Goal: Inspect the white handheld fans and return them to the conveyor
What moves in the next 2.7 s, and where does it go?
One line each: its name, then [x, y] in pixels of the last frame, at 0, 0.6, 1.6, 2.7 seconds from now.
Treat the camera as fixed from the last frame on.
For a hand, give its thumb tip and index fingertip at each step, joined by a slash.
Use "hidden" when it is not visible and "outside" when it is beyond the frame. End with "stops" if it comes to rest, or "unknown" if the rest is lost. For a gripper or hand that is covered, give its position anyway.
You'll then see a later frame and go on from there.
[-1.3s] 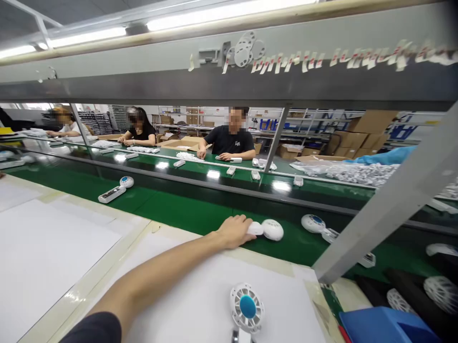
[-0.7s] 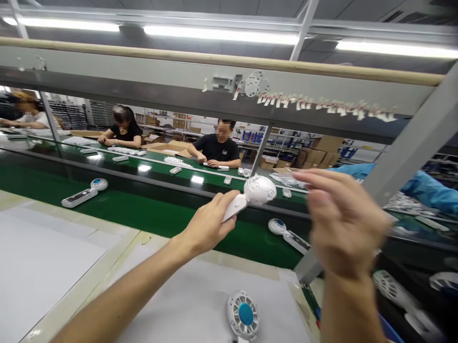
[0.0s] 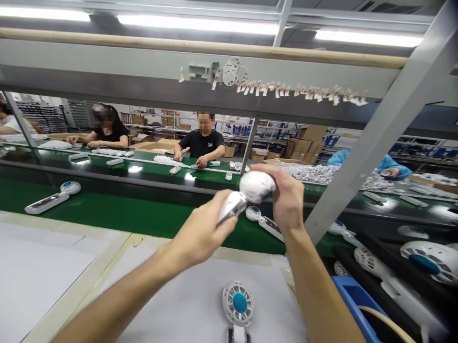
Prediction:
white handheld fan: [244, 197] [197, 181] [199, 170] [195, 169]
white handheld fan: [263, 222] [248, 219] [241, 170] [243, 172]
left hand: [235, 215]/[236, 197] [193, 182]/[219, 183] [208, 191]/[198, 158] [207, 190]/[199, 163]
right hand: [269, 169]/[249, 173] [250, 222]/[254, 225] [235, 193]/[240, 163] [246, 183]/[243, 160]

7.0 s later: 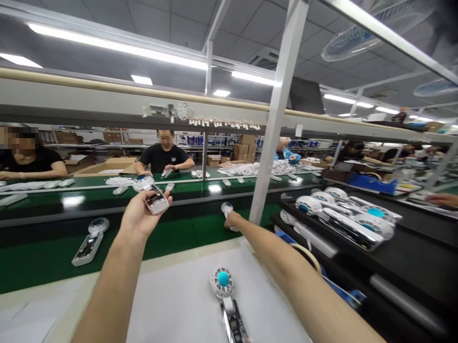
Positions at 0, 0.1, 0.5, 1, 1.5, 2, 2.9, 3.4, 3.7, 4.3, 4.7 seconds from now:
white handheld fan: [152, 195] [145, 190] [161, 175] [172, 176] [178, 177] [177, 178] [177, 180] [166, 190] [164, 206] [163, 219] [152, 230]
white handheld fan: [230, 215] [225, 214] [207, 171] [207, 178] [210, 176] [207, 177] [207, 178] [227, 187] [216, 199] [204, 212] [191, 221]
left hand: [154, 193]/[155, 187] [153, 191]/[152, 184] [173, 190]/[166, 173] [183, 193]/[170, 173] [187, 196]/[176, 173] [190, 195]/[179, 172] [187, 194]/[177, 173] [175, 181]/[167, 183] unknown
right hand: [217, 215]/[222, 215] [213, 211]/[217, 212] [205, 177]/[203, 177] [205, 193]/[204, 175] [207, 194]/[206, 168] [205, 196]/[202, 171] [205, 194]/[200, 173] [212, 186]/[215, 179] unknown

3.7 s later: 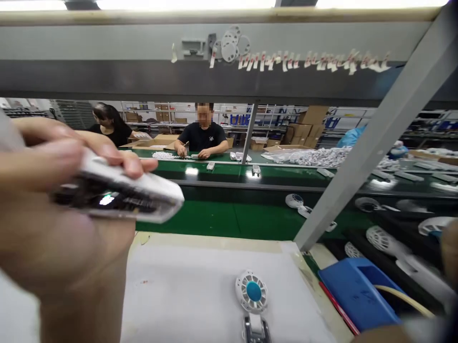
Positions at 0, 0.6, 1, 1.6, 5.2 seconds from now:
white handheld fan: [188, 184] [193, 201] [182, 208] [25, 198] [25, 198]
white handheld fan: [279, 183] [254, 200] [90, 194] stops
white handheld fan: [308, 211] [308, 211] [308, 211] [254, 191] [97, 179]

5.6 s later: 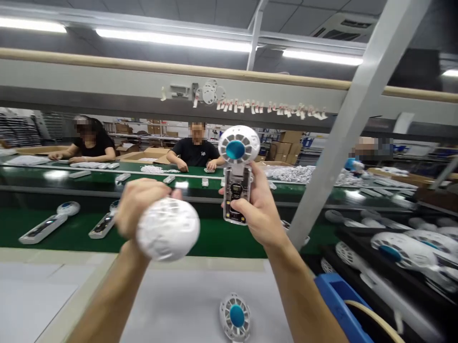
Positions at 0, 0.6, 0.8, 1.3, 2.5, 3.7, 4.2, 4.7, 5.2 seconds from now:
white handheld fan: [129, 215] [179, 225] [176, 221] [161, 226] outside stops
white handheld fan: [238, 175] [237, 179] [239, 180] [244, 179] hidden [218, 230] [116, 229] stops
white handheld fan: hidden hidden hidden hidden hidden [202, 184] [193, 180] [185, 180] [185, 181]
white handheld fan: hidden hidden hidden hidden hidden [271, 223] [265, 220] [254, 217] hidden
right hand: [233, 200]/[243, 159] [229, 203]/[232, 163] [233, 204]/[234, 163] [238, 208]/[236, 165] unknown

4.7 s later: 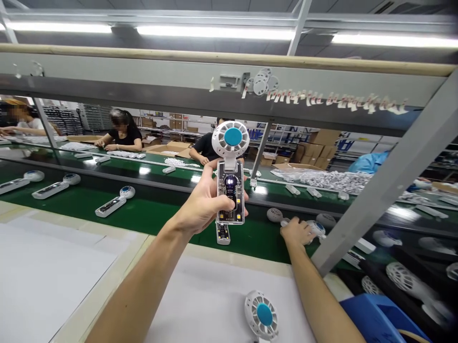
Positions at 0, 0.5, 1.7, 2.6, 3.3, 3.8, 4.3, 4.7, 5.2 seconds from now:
white handheld fan: hidden hidden hidden hidden [221, 207] [217, 208] [213, 219] stops
white handheld fan: [282, 220] hidden [286, 178] [279, 181] [293, 178] [316, 174] [351, 174] [381, 173] [320, 172]
white handheld fan: hidden [260, 230] [260, 230] [260, 230] [260, 230] [260, 230] [238, 225] [254, 210] hidden
left hand: [242, 203]/[230, 163] [244, 194]/[229, 162] [243, 205]/[233, 181] [241, 207]/[229, 173] unknown

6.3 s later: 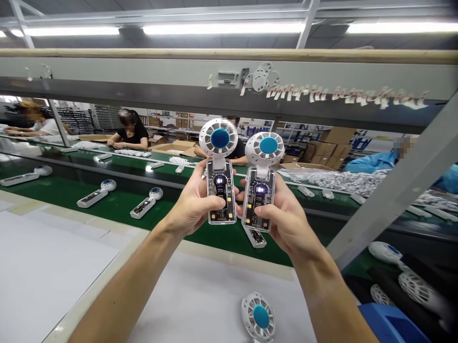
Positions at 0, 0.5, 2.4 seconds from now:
white handheld fan: [260, 182] [266, 180] [196, 211]
white handheld fan: [220, 171] [219, 172] [175, 211]
left hand: [235, 200]/[219, 161] [232, 197]/[221, 163] [181, 201]/[177, 197]
right hand: [251, 206]/[254, 165] [257, 201]/[257, 166] [194, 218]/[197, 212]

